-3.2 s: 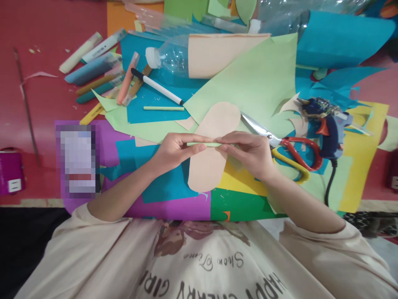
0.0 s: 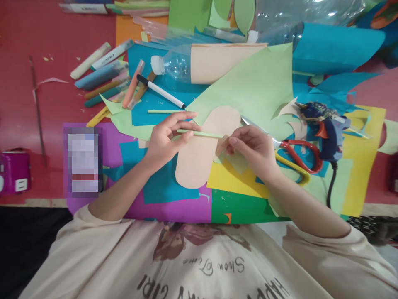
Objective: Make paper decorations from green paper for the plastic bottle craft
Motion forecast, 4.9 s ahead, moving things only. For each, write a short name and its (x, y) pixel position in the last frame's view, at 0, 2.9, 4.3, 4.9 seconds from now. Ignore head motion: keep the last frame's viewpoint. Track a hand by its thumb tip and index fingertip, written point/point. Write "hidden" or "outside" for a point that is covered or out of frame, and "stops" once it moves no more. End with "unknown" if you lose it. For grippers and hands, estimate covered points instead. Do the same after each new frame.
rounded peach paper cutout: (195, 163) (182, 175) stops
rounded peach paper cutout: (223, 122) (223, 122) (215, 130) (213, 139)
rolled green paper stick: (201, 134) (188, 149) stops
rolled green paper stick: (167, 111) hidden (171, 117) (192, 132)
left hand: (196, 133)/(196, 116) (183, 108)/(183, 105) (170, 122)/(178, 119) (188, 133)/(187, 133)
right hand: (229, 139)/(231, 142) (315, 151)/(324, 146) (227, 139)/(207, 128) (213, 140)/(201, 129)

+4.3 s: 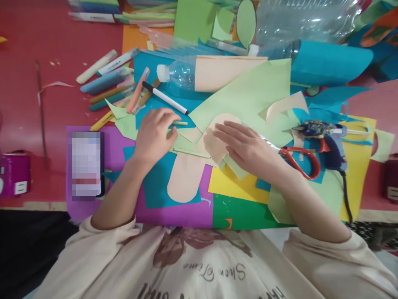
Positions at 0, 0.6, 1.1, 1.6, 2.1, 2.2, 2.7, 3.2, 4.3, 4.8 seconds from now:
rounded peach paper cutout: (218, 137) (215, 145) (246, 135) (213, 159) (218, 153) (215, 152) (214, 151) (213, 150) (200, 135) (210, 147)
rolled green paper stick: (176, 123) (195, 138) (182, 131) (207, 134) (207, 225) (207, 225) (207, 225) (207, 225) (266, 128) (272, 139)
left hand: (174, 128)/(181, 125) (191, 139)/(190, 139) (190, 131)/(191, 130) (211, 131)/(211, 130) (220, 144)/(215, 140) (218, 140)/(209, 147) (215, 140)/(212, 146) (214, 140)/(209, 147) (191, 123)/(188, 131) unknown
right hand: (229, 145)/(210, 134) (215, 146)/(203, 134) (254, 129)/(256, 120) (221, 154)/(225, 140) (225, 150)/(228, 134) (237, 148)/(238, 135) (306, 148)/(329, 141) (223, 226)/(211, 216) (287, 154)/(304, 130) (323, 159)/(331, 155)

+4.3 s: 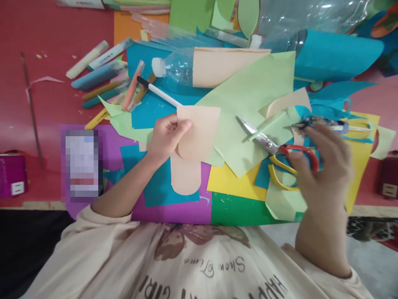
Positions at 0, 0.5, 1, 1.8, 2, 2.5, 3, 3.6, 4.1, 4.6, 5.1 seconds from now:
rounded peach paper cutout: (198, 134) (208, 146) (220, 159) (217, 162) (216, 162) (216, 161) (217, 161) (218, 159) stops
rolled green paper stick: (266, 126) (273, 137) stops
blue hot glue gun: (325, 127) (330, 135) (385, 163) (266, 162) (263, 162) (263, 162) (270, 164) (279, 167) (288, 169) (304, 168) (356, 144)
right hand: (286, 153)/(304, 128) (321, 157)/(329, 153) (342, 172)/(357, 165) (243, 169)/(235, 172) (240, 168)/(238, 174) (239, 169)/(235, 173) (244, 169)/(241, 177) (252, 170)/(247, 175) (261, 172)/(256, 177) (280, 170)/(275, 168) unknown

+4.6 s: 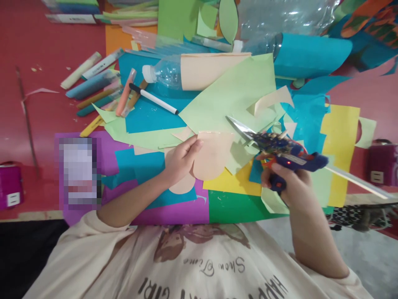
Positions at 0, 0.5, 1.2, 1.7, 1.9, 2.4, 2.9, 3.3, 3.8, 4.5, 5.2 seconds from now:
rounded peach paper cutout: (211, 155) (212, 154) (211, 153) (210, 156) (210, 157) (210, 159) (210, 159) (207, 167) (207, 167) (207, 168) (205, 164)
rolled green paper stick: (267, 129) (267, 129) (264, 118) (216, 131) (215, 132) (214, 133) (216, 137) (209, 146) (208, 147) (209, 147) (206, 140)
blue hot glue gun: (288, 159) (329, 133) stops
left hand: (205, 139)/(207, 148) (203, 137)/(205, 148) (201, 137)/(208, 136) (203, 139)/(205, 143) (204, 141)/(203, 149) (206, 142)/(203, 151) (200, 143)/(205, 145) (211, 152)/(208, 144) (210, 152)/(209, 146) (210, 152)/(209, 144) (205, 143)/(205, 139)

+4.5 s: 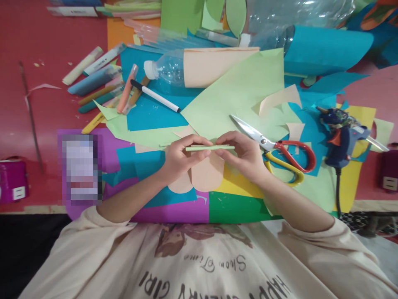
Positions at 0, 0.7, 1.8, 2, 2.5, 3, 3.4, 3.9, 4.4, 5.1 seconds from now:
rounded peach paper cutout: (208, 169) (206, 165) (209, 175) (210, 178) (210, 178) (210, 178) (210, 178) (209, 179) (213, 184) (200, 175)
rolled green paper stick: (210, 148) (208, 140) (207, 150) (208, 150) (207, 149) (207, 149) (207, 149) (206, 150) (209, 161) (204, 155)
left hand: (212, 153)/(211, 144) (207, 143)/(207, 138) (191, 158)/(195, 155) (206, 172)/(213, 162) (207, 173)/(214, 160) (207, 172)/(214, 160) (208, 172)/(214, 160) (208, 175)/(214, 167) (197, 163)/(201, 158) (194, 156)/(195, 152)
right hand: (215, 150)/(216, 147) (223, 145)/(224, 144) (225, 152)/(220, 155) (224, 152)/(220, 155) (225, 151)/(221, 154) (225, 150)/(221, 154) (225, 150)/(220, 154) (223, 151)/(220, 153) (223, 161)/(219, 163) (223, 160)/(230, 152)

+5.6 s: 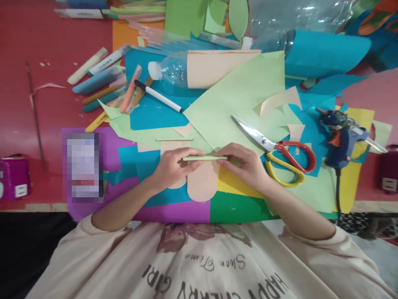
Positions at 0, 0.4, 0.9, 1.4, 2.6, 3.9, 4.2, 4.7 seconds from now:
rounded peach paper cutout: (203, 179) (207, 171) (206, 170) (205, 171) (204, 169) (202, 170) (200, 167) (197, 165)
rolled green paper stick: (205, 158) (209, 148) (209, 147) (209, 150) (211, 147) (206, 146) (206, 145) (199, 140)
left hand: (203, 163)/(204, 156) (207, 152)/(208, 144) (208, 153)/(213, 144) (206, 156)/(215, 147) (205, 154)/(199, 118) (204, 151)/(197, 118) (202, 148)/(194, 116) (199, 142)/(190, 113)
right hand: (218, 160)/(213, 160) (214, 151)/(211, 144) (216, 149)/(211, 147) (214, 150)/(211, 150) (218, 151)/(212, 148) (217, 153)/(208, 146) (224, 151)/(210, 142) (240, 136)/(215, 148)

